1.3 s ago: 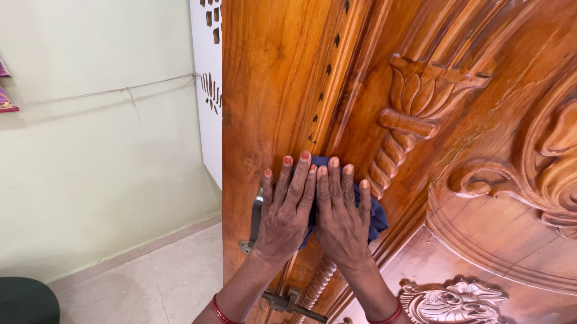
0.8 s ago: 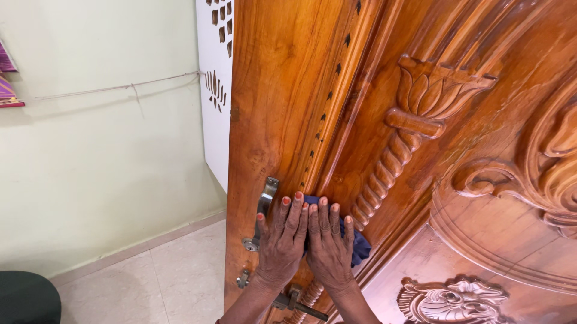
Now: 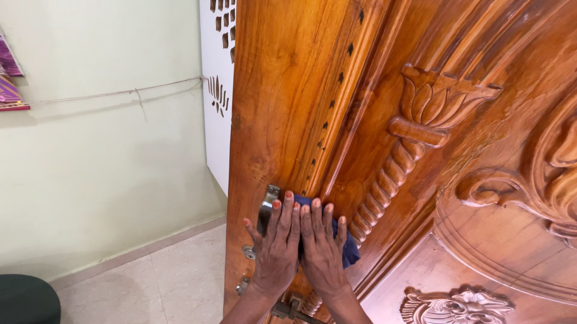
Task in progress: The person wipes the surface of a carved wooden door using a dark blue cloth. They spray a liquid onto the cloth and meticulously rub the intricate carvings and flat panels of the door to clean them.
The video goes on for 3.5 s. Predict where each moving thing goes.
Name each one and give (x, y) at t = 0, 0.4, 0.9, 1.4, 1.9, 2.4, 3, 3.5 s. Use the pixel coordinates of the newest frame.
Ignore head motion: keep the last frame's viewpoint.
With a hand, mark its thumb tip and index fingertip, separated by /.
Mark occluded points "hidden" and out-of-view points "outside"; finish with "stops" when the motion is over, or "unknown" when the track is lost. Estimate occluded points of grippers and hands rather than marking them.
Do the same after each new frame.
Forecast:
dark blue cloth: (322, 230) (349, 221) (409, 194) (384, 225) (382, 226) (379, 229) stops
left hand: (293, 230)/(297, 204) (320, 221)/(326, 195) (381, 179)/(396, 149) (358, 221)/(367, 195) (358, 223)/(364, 199) (355, 225)/(361, 203) stops
right hand: (311, 232)/(306, 208) (337, 224)/(338, 197) (400, 184)/(412, 151) (372, 223)/(381, 197) (371, 225)/(378, 201) (371, 228)/(375, 204) stops

